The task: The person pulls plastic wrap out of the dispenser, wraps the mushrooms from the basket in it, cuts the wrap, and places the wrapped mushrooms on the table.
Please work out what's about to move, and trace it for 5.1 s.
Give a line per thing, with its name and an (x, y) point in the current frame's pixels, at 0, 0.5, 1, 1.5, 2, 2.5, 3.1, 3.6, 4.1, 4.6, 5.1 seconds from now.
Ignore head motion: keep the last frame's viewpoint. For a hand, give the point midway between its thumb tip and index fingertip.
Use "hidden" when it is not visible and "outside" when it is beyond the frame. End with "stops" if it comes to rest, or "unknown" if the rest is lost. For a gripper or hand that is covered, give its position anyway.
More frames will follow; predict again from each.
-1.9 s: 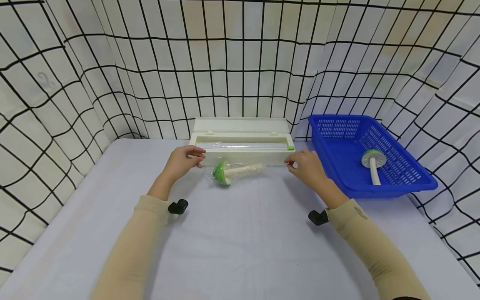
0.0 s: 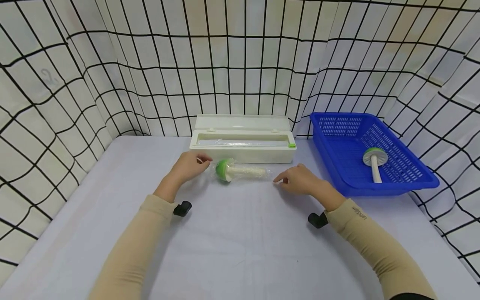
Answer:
green-capped toy mushroom: (235, 171) (238, 168) (236, 169) (235, 168) (236, 170) (237, 176) (234, 177) (236, 177) (239, 179) stops
left hand: (202, 162) (214, 162) (212, 165) (213, 165) (214, 165) (212, 168) (210, 169) (209, 172) (210, 177) (212, 176) (214, 173)
right hand: (269, 184) (267, 184) (257, 178) (254, 174) (256, 172) (254, 175) (250, 183) (252, 186) (254, 186) (257, 185) (259, 186)

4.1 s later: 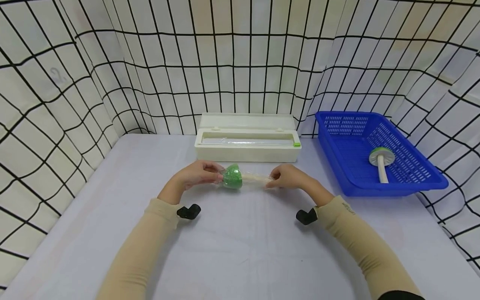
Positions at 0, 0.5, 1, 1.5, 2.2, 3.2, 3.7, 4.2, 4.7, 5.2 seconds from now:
left hand: (214, 175) (217, 174) (218, 172) (218, 171) (219, 169) (221, 167) (215, 167) stops
right hand: (258, 185) (260, 184) (263, 185) (260, 184) (262, 182) (261, 179) (263, 170) (264, 178) (260, 179) (255, 177)

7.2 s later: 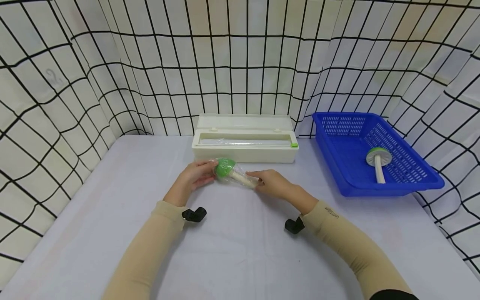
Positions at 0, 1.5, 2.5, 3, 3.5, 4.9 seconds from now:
green-capped toy mushroom: (234, 173) (234, 174) (233, 175) (233, 174) (234, 172) (210, 165)
clear plastic wrap sheet: (237, 172) (237, 174) (236, 174) (236, 175) (236, 172) (211, 166)
left hand: (207, 163) (205, 161) (208, 163) (208, 167) (207, 165) (187, 156)
right hand: (242, 181) (250, 184) (247, 186) (247, 188) (247, 187) (265, 156)

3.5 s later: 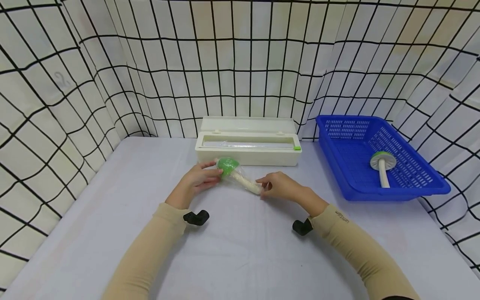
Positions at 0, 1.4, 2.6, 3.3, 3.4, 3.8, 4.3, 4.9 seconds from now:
green-capped toy mushroom: (236, 174) (212, 167) (160, 157) (158, 153) (156, 153) (155, 153) (158, 157) (156, 159)
clear plastic wrap sheet: (239, 174) (213, 168) (161, 157) (160, 153) (158, 152) (157, 153) (160, 156) (159, 159)
left hand: (210, 167) (190, 157) (138, 152) (136, 149) (135, 149) (134, 151) (139, 155) (132, 157)
right hand: (249, 189) (268, 158) (279, 142) (280, 147) stops

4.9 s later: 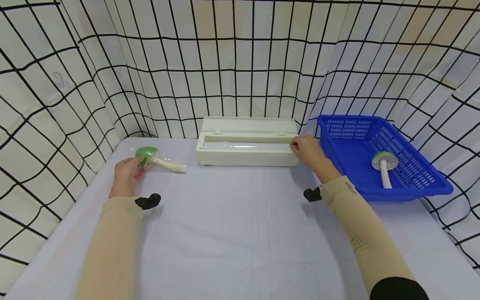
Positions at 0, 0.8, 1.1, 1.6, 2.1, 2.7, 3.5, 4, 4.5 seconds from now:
left hand: (132, 158) (133, 139) (169, 131) (208, 139) (217, 140) (215, 139) (205, 137) (202, 133) (199, 130)
right hand: (282, 147) (281, 143) (282, 142) (282, 139) (283, 141) (284, 141) (285, 137) (286, 135) (288, 132)

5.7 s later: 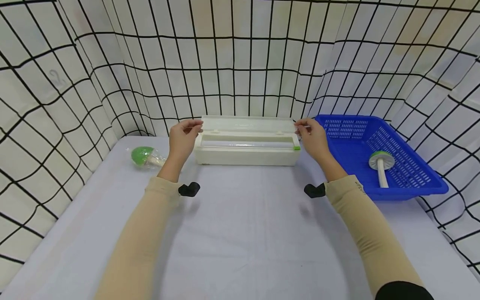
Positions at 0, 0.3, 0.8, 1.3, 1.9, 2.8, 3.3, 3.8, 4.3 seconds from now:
left hand: (192, 125) (191, 123) (191, 121) (188, 120) (187, 119) (187, 122) (183, 124) (181, 124) (180, 128)
right hand: (288, 125) (289, 124) (291, 121) (293, 119) (296, 121) (301, 123) (303, 124) (305, 125) (308, 129)

